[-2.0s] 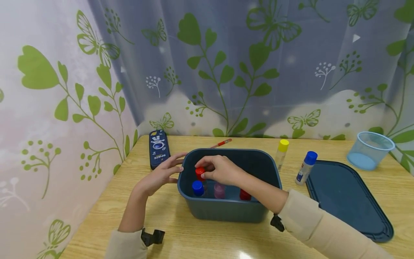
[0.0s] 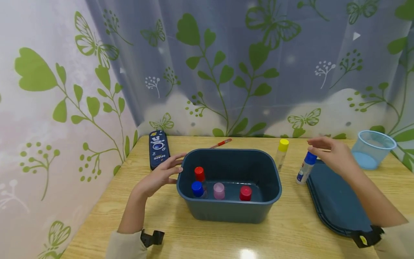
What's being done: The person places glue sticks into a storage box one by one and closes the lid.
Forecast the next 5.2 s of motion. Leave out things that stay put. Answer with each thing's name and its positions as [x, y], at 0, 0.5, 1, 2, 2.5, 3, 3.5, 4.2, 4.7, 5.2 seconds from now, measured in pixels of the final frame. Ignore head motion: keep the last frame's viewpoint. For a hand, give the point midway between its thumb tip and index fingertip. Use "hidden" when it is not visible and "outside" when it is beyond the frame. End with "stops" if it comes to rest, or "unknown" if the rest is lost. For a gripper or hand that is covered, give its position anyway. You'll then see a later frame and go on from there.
blue-capped glue stick: [307, 168] [307, 167] [306, 162] [291, 140] [264, 139] [239, 148] [226, 158] [219, 169] [220, 175] [220, 176]
right hand: [302, 143] [303, 152] [304, 147] [291, 122] [263, 120] [237, 130] [222, 141] [215, 158] [216, 169] unknown

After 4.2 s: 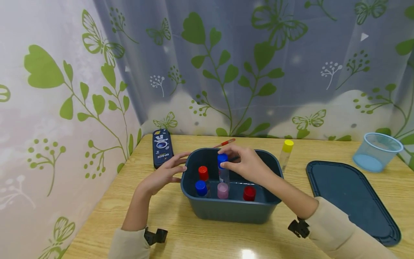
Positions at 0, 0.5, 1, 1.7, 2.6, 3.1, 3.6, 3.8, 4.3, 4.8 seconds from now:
yellow-capped glue stick: [285, 155] [285, 155] [285, 155] [285, 155] [285, 155] [285, 155] [287, 154] [287, 154] [290, 148] [295, 135]
right hand: [219, 158] [220, 168] unknown

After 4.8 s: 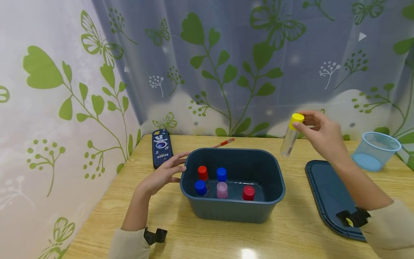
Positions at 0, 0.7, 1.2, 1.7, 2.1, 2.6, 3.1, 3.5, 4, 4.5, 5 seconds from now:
yellow-capped glue stick: [292, 135] [270, 138] [255, 153] [248, 165] [245, 171] [244, 177] [244, 179] stops
right hand: [290, 120] [270, 121] [253, 137] [245, 151] [241, 158] [240, 165] [241, 170] [242, 172] [241, 173] [241, 170] [243, 164]

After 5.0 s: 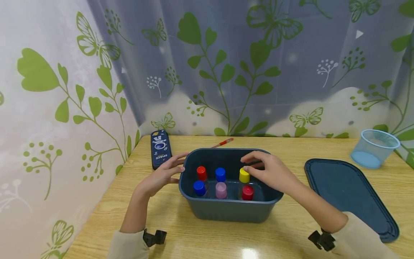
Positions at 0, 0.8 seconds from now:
right hand: [242, 164] [333, 168]

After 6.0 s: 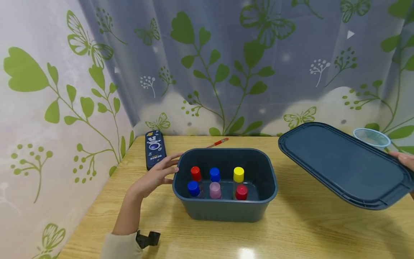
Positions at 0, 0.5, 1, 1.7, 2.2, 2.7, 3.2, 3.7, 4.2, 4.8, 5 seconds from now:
dark blue storage box lid: hidden [329, 158] [300, 157] [260, 157] [251, 156] [241, 156] [224, 147] [225, 143] [227, 131] [227, 125] [227, 130]
left hand: [182, 158] [182, 159] [180, 154] [198, 134] [200, 139] [190, 141] [177, 142] [176, 139] [179, 138] [174, 135] [175, 137]

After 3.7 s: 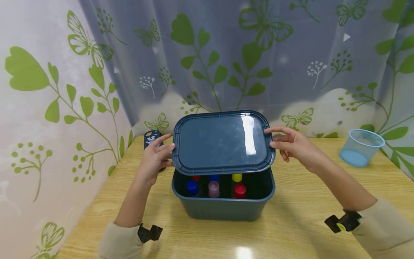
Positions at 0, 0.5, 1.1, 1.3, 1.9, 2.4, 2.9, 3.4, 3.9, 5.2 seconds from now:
dark blue storage box lid: [223, 142] [225, 131] [226, 125] [226, 130] [225, 148] [224, 153] [223, 160] [224, 170] stops
left hand: [175, 139] [178, 138] [173, 135] [174, 137] [180, 143] [179, 146] [180, 150] [184, 158] [183, 161] [184, 163]
right hand: [264, 137] [272, 125] [275, 125] [275, 131] [272, 141] [268, 144] [262, 153] [258, 161] [258, 165] [257, 168]

